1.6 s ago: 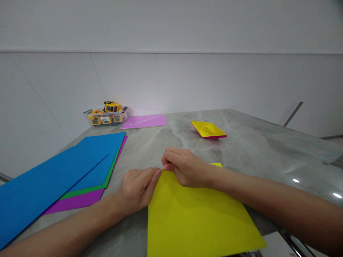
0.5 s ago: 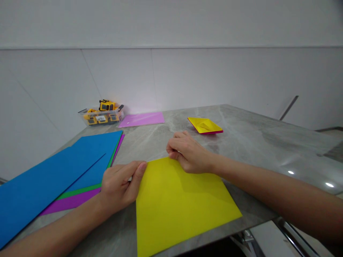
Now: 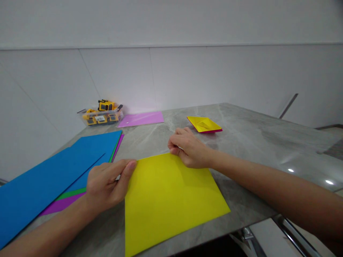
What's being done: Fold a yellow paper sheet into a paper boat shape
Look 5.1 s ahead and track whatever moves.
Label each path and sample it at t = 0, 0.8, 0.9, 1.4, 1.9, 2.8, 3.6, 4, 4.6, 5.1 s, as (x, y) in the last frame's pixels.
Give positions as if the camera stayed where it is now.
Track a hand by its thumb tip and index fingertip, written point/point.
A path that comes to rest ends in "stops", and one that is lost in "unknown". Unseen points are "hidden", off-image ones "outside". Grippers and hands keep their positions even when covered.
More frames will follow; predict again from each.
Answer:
yellow paper sheet: (168, 194) (159, 188) (159, 186) (154, 181) (149, 166) (162, 203) (161, 203) (160, 203) (164, 193) (172, 184)
left hand: (134, 164)/(136, 169) (124, 159)/(126, 165) (122, 157)/(123, 164) (115, 154)/(118, 163) (112, 148)/(114, 160) (152, 162)/(154, 166) (150, 164)/(150, 169) (149, 163)/(150, 168) (144, 160)/(146, 166) (144, 159)/(143, 165)
right hand: (174, 150)/(174, 153) (181, 143)/(181, 147) (181, 142)/(182, 146) (184, 138)/(186, 141) (193, 123)/(195, 128) (166, 159)/(170, 162) (163, 160)/(168, 164) (164, 158)/(168, 164) (169, 149)/(174, 157) (177, 140)/(179, 148)

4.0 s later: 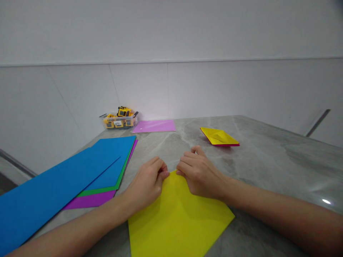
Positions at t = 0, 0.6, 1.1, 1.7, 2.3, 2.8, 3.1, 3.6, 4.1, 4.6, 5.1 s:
yellow paper sheet: (176, 217) (180, 207) (188, 198) (190, 192) (191, 187) (191, 176) (185, 186) (197, 206) (196, 208) (190, 206) (185, 201)
left hand: (164, 172)/(165, 177) (160, 169)/(162, 174) (160, 168)/(160, 173) (157, 165)/(156, 171) (152, 163)/(150, 169) (143, 151)/(140, 159) (160, 160)/(155, 167) (167, 172)/(169, 175) (163, 173)/(168, 175) (158, 173)/(164, 173) (153, 172)/(159, 173)
right hand: (181, 169)/(183, 175) (186, 160)/(190, 169) (195, 152)/(197, 160) (198, 149)/(201, 155) (200, 146)/(202, 152) (202, 144)/(203, 150) (195, 151)/(193, 153) (179, 159)/(180, 163) (187, 159)/(187, 164) (192, 159)/(191, 164) (194, 158)/(195, 163)

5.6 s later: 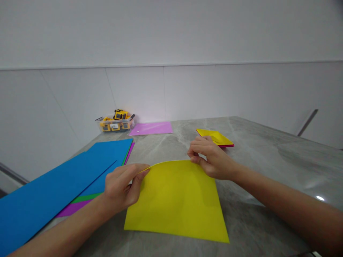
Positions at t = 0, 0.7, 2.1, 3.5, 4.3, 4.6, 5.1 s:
yellow paper sheet: (177, 198) (170, 190) (170, 189) (180, 227) (188, 211) (192, 202) (194, 190)
left hand: (144, 171)/(150, 172) (138, 163)/(141, 166) (146, 162)/(147, 163) (164, 185)/(164, 191) (160, 183)/(158, 188) (159, 181)/(155, 186) (153, 180)/(150, 184)
right hand: (193, 157)/(195, 162) (197, 154)/(201, 158) (191, 153)/(190, 157) (176, 177)/(173, 183) (188, 156)/(185, 159) (194, 149)/(191, 152) (199, 143)/(196, 145)

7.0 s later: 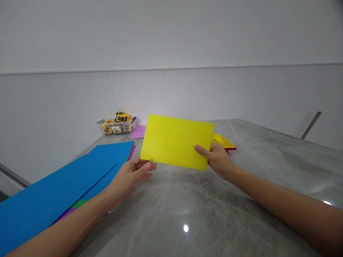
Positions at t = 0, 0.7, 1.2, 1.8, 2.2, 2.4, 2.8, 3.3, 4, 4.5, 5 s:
yellow paper sheet: (177, 141) (178, 203) (176, 178) (174, 175) (178, 177) (180, 177) (181, 198) (180, 203) (186, 200) (186, 200) (178, 193)
left hand: (151, 161)/(152, 158) (155, 164)/(154, 162) (157, 172)/(158, 165) (161, 197)/(171, 181) (165, 194)/(171, 184) (168, 199)/(179, 179) (170, 220)/(185, 187) (169, 231)/(187, 197) (162, 200)/(170, 175) (167, 198)/(169, 169) (164, 170)/(165, 177)
right hand: (195, 148)/(190, 146) (185, 176)/(174, 168) (197, 155)/(189, 146) (186, 179)/(177, 151) (201, 144)/(182, 145) (195, 144)/(179, 151) (182, 164)/(172, 153) (176, 192)/(167, 165) (179, 193)/(170, 165) (177, 206)/(168, 177) (176, 198)/(177, 155)

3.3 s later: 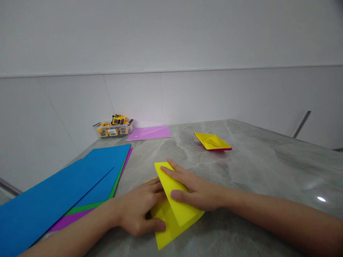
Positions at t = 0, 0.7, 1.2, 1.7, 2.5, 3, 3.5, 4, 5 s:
yellow paper sheet: (177, 206) (182, 202) (183, 202) (175, 196) (179, 215) (177, 212) (178, 224) (180, 222) (177, 184)
left hand: (166, 234)/(184, 199) (159, 203)/(167, 178) (164, 201)/(166, 172) (161, 173)/(161, 179) (163, 176)/(164, 191) (164, 175)/(162, 179) (166, 176)/(161, 196) (159, 168)/(158, 182) (154, 167)/(158, 171)
right hand: (173, 195)/(163, 167) (176, 195)/(167, 168) (174, 209)/(165, 179) (173, 200)/(174, 157) (182, 225)/(162, 193) (182, 221)/(173, 209) (190, 236)/(176, 221) (191, 232)/(177, 219) (178, 192)/(172, 184)

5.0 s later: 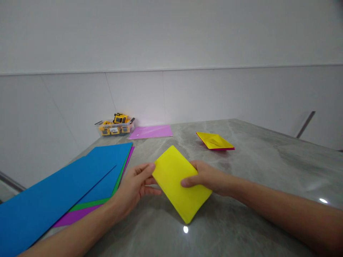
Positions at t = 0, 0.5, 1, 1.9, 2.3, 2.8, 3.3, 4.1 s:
yellow paper sheet: (181, 183) (183, 191) (184, 192) (191, 212) (192, 213) (193, 217) (189, 209) (189, 210)
left hand: (157, 165)/(161, 170) (166, 179)/(170, 172) (167, 186)/(172, 186) (174, 193)/(176, 201) (173, 192)/(175, 201) (173, 187)/(174, 202) (170, 179)/(172, 184) (170, 183)/(171, 188)
right hand: (182, 191)/(175, 182) (179, 185)/(172, 177) (181, 187)/(172, 180) (179, 182)/(175, 182) (179, 184)/(176, 183) (178, 187)/(177, 182) (176, 179)/(177, 175) (176, 180)/(175, 170)

